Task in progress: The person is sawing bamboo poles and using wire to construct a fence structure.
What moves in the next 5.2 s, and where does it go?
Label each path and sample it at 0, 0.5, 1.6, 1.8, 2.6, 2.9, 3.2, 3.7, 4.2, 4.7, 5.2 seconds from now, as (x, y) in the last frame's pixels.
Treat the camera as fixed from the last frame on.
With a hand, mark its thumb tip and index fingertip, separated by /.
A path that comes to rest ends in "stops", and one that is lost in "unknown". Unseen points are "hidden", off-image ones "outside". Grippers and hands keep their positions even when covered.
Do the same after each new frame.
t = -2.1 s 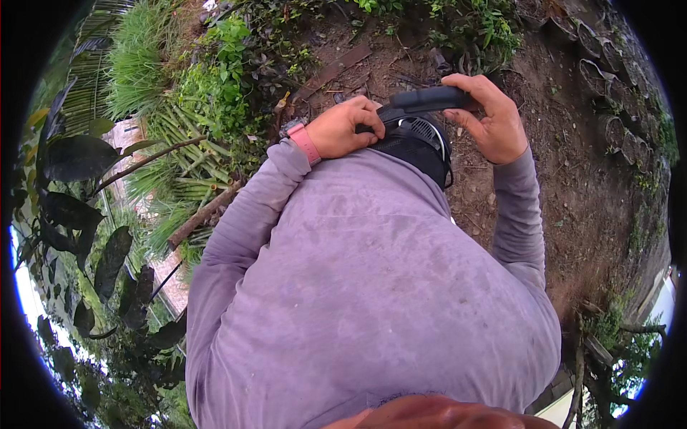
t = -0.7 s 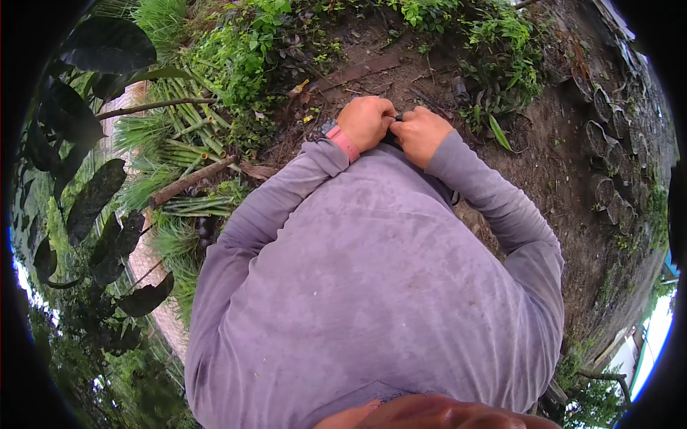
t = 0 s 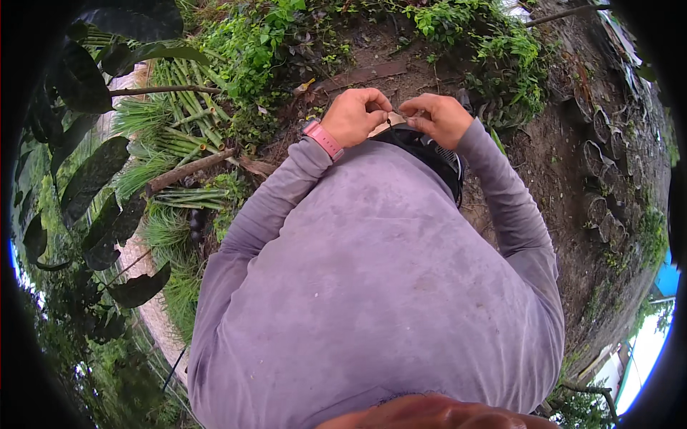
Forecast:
left hand: (386, 117)/(387, 113) (389, 139)/(387, 132) (323, 129)/(324, 129) (281, 166)/(279, 167) (287, 113)/(288, 115) (301, 57)/(300, 60) (314, 55)/(312, 58) (403, 73)/(399, 75) (484, 129)/(479, 129) (529, 148)/(527, 143) (587, 130)/(584, 130)
right hand: (411, 121)/(407, 111) (401, 120)/(399, 123) (443, 116)/(436, 102) (396, 138)/(393, 143) (450, 90)/(451, 94) (485, 101)/(482, 104) (440, 190)/(437, 189) (381, 246)/(380, 245) (502, 245)/(501, 245) (565, 238)/(562, 237) (566, 250)/(563, 249)

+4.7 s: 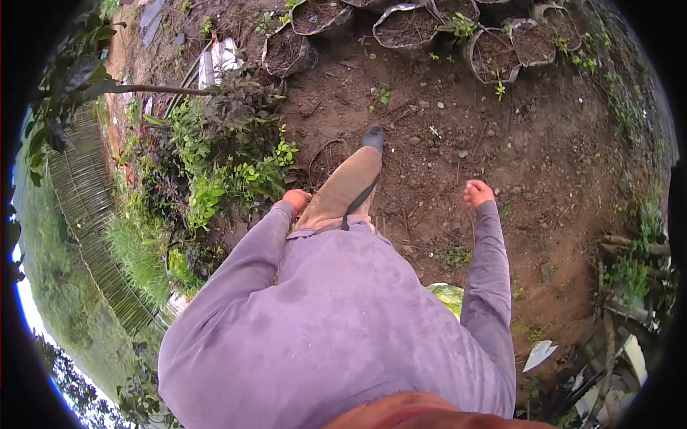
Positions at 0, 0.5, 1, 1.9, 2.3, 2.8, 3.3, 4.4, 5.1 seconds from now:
left hand: (311, 199)/(308, 196) (313, 86)/(313, 93) (279, 63)/(275, 69) outside (206, 0)/(208, 1) (208, 7)/(211, 12) (187, 26)/(190, 28) (135, 83)/(138, 83) (126, 97)/(129, 98)
right hand: (466, 181)/(465, 179) (497, 170)/(495, 171) (476, 3)/(477, 6) outside outside unknown

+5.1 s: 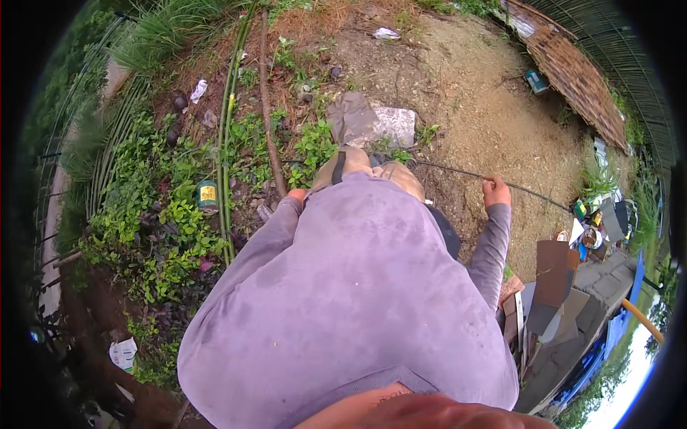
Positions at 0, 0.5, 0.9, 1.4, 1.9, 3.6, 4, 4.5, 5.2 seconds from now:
pair of long green bamboo poles: (227, 118) (227, 118) (227, 118) (227, 118) (227, 118) (227, 118) (227, 118) (254, 91) (252, 71)
left hand: (302, 193)/(299, 192) (314, 113)/(315, 116) (333, 53)/(333, 57) (343, 101)/(338, 105) (303, 61)/(306, 64) (235, 75)/(238, 78) (237, 83)/(237, 87) (239, 102)/(235, 106) (231, 79)/(228, 82)
right hand: (478, 176)/(480, 171) (491, 133)/(490, 132) (485, 144)/(485, 147) (449, 30)/(450, 31) (408, 5)/(412, 9) (257, 11)/(258, 13) (248, 43)/(248, 43) (250, 67)/(251, 67) (239, 51)/(240, 58)

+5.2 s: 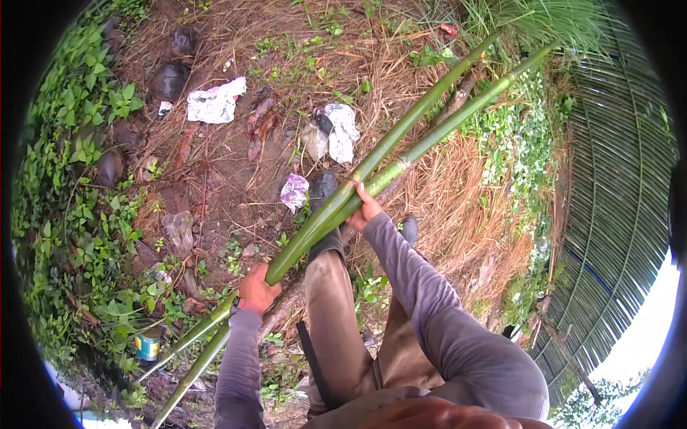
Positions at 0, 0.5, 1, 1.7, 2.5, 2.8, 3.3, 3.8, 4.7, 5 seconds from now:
pair of long green bamboo poles: (327, 220) (332, 348) (358, 402) (361, 410) outside outside outside outside outside hidden
left hand: (277, 281)/(269, 269) (302, 412)/(289, 403) outside outside outside outside/(278, 421) (258, 419)/(254, 424) (282, 415)/(274, 410) outside outside
right hand: (359, 181)/(346, 182) (425, 256)/(402, 248) (473, 290)/(457, 284) (568, 355)/(549, 362) unknown

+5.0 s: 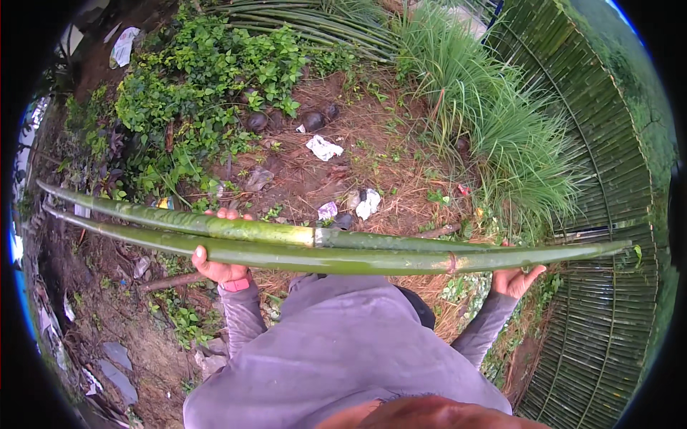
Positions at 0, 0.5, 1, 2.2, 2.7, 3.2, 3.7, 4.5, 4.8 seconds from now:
pair of long green bamboo poles: (327, 250) (319, 186) (385, 201) (463, 67) (460, 34) (443, 13) (435, 6) outside (431, 3)
left hand: (202, 248)/(211, 209) (312, 196)/(322, 163) (382, 181)/(396, 167) (453, 41)/(458, 47) (443, 5)/(447, 9) outside outside outside outside
right hand: (542, 264)/(528, 243) (534, 306)/(530, 303) (500, 364)/(495, 360) (512, 199)/(510, 209) (506, 141)/(506, 152) (485, 83)/(487, 93) (472, 62)/(475, 70) (475, 34)/(479, 40) (474, 22)/(478, 27)

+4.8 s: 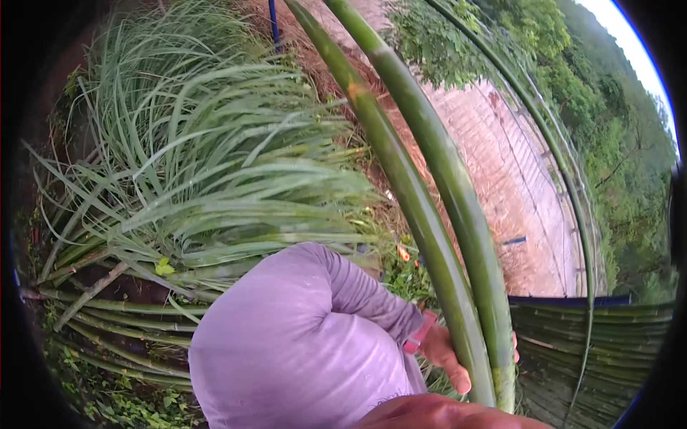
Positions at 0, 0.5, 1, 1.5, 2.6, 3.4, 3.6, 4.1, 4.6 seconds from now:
pair of long green bamboo poles: (474, 311) (473, 320) (502, 236) (496, 209) (400, 183) (473, 225) stops
left hand: (450, 393)/(516, 347) (491, 370)/(525, 332) (409, 176)/(418, 178) (383, 148)/(391, 156) (381, 175)/(378, 178) (361, 200)/(357, 201) (373, 217)/(369, 216) (418, 211)/(414, 210) (448, 205)/(444, 206)
right hand: outside outside (495, 346)/(491, 343) (481, 301)/(476, 302) (449, 265)/(440, 266) (416, 266)/(418, 265) (433, 325)/(434, 327) (437, 342)/(437, 342) (337, 388)/(340, 387)

